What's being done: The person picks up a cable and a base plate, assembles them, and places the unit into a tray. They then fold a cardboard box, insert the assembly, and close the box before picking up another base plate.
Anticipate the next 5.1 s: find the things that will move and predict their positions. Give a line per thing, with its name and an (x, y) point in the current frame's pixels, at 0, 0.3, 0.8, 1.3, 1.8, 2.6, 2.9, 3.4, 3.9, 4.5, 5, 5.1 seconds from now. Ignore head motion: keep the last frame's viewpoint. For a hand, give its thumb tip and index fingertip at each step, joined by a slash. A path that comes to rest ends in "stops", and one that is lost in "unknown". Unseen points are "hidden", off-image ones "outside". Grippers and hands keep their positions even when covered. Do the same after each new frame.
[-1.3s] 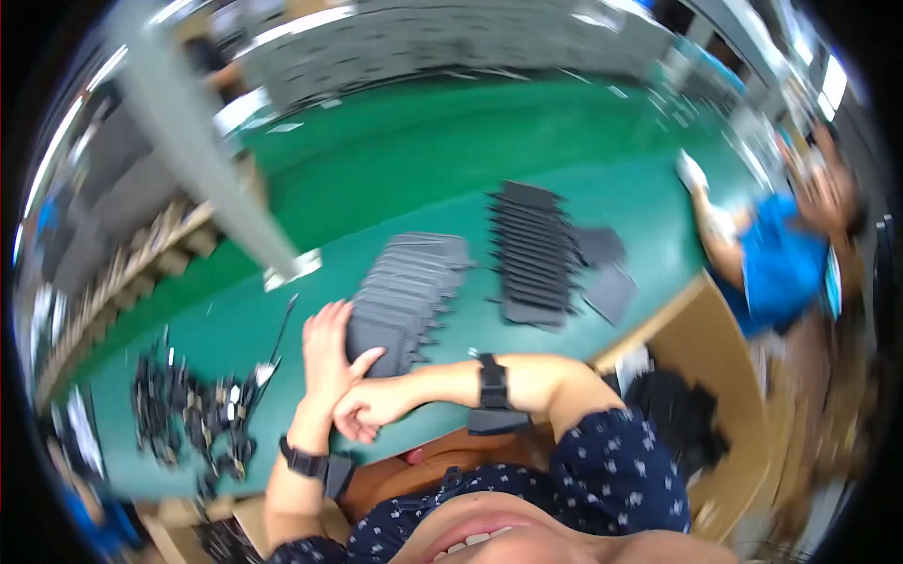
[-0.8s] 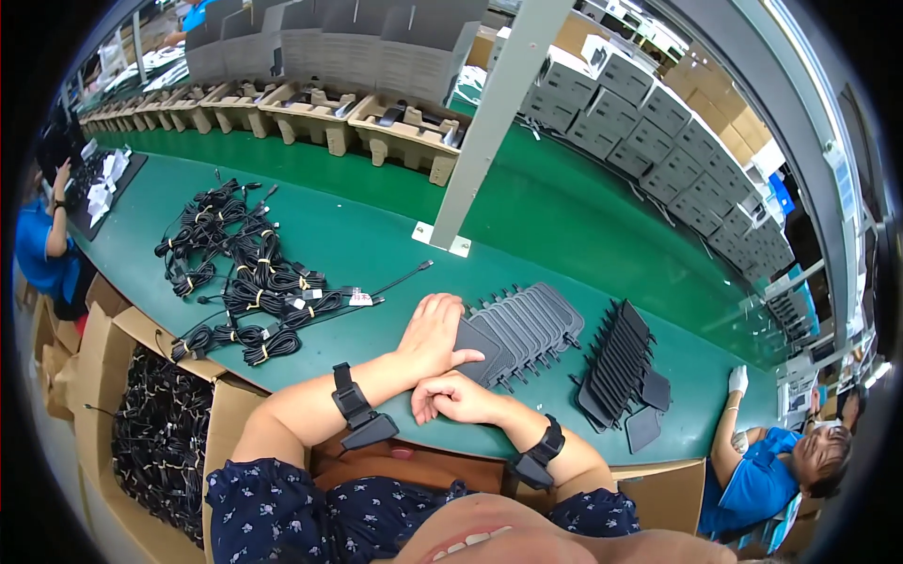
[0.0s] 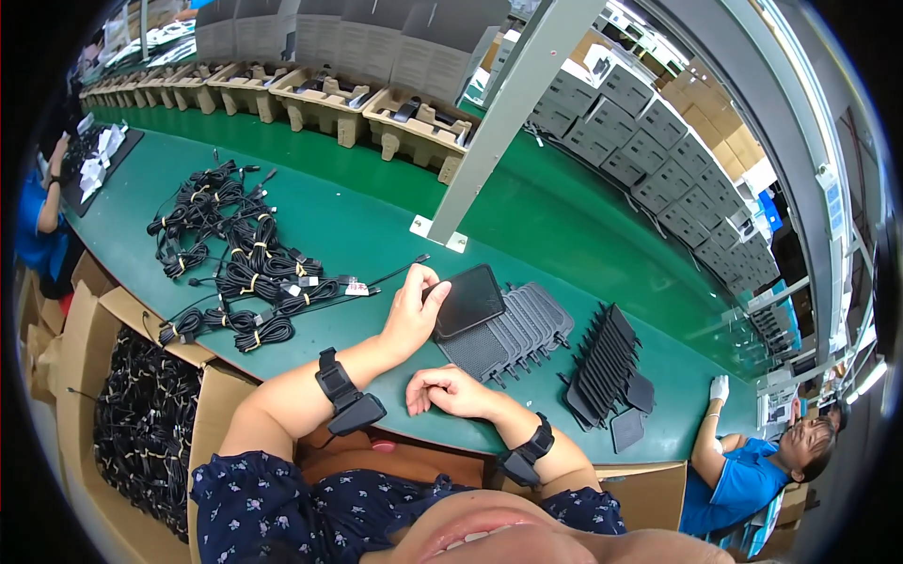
dark gray square base plate: (467, 300) (472, 297) (495, 374) (497, 368) (496, 359) (478, 301) (480, 302) (482, 305) (479, 305) (483, 297) (485, 307) (484, 306)
left hand: (450, 285)/(437, 284) (448, 284)/(448, 287) (489, 354)/(491, 356) (490, 352)/(492, 351) (486, 342)/(487, 345) (461, 290)/(464, 295) (466, 292)/(469, 294) (469, 294)/(471, 297) (464, 293)/(467, 296) (466, 300)/(471, 293) (469, 305)/(467, 303) (469, 305)/(467, 303)
right hand: (438, 395)/(414, 402) (438, 395)/(415, 401) (437, 396)/(416, 407) (439, 395)/(417, 407) (433, 392)/(413, 402) (457, 508)/(476, 559) (438, 534)/outside (428, 538)/outside (423, 424)/(405, 437) (518, 316)/(523, 312) (508, 315)/(497, 315) (508, 315)/(497, 315)

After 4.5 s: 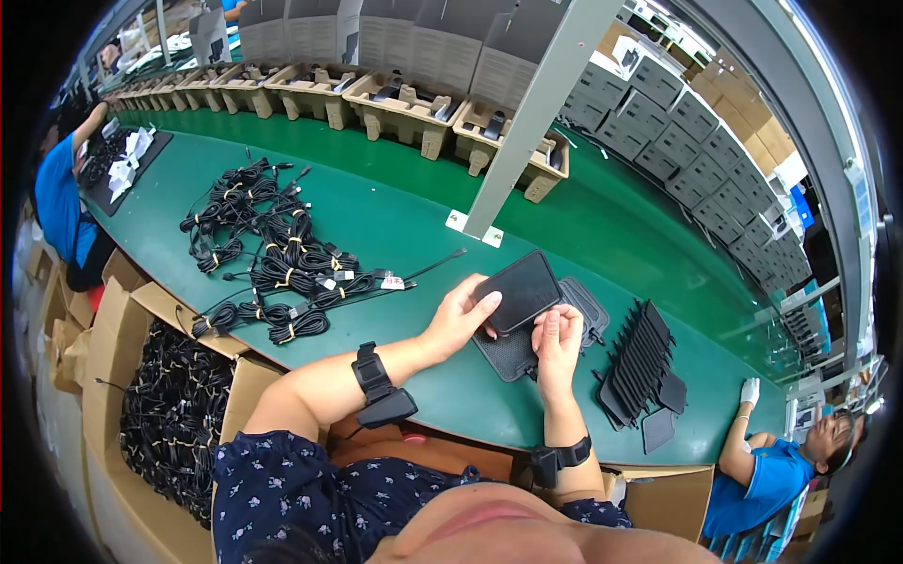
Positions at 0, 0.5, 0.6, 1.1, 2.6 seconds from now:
right hand: (551, 311)/(556, 307) (541, 310)/(530, 311) stops

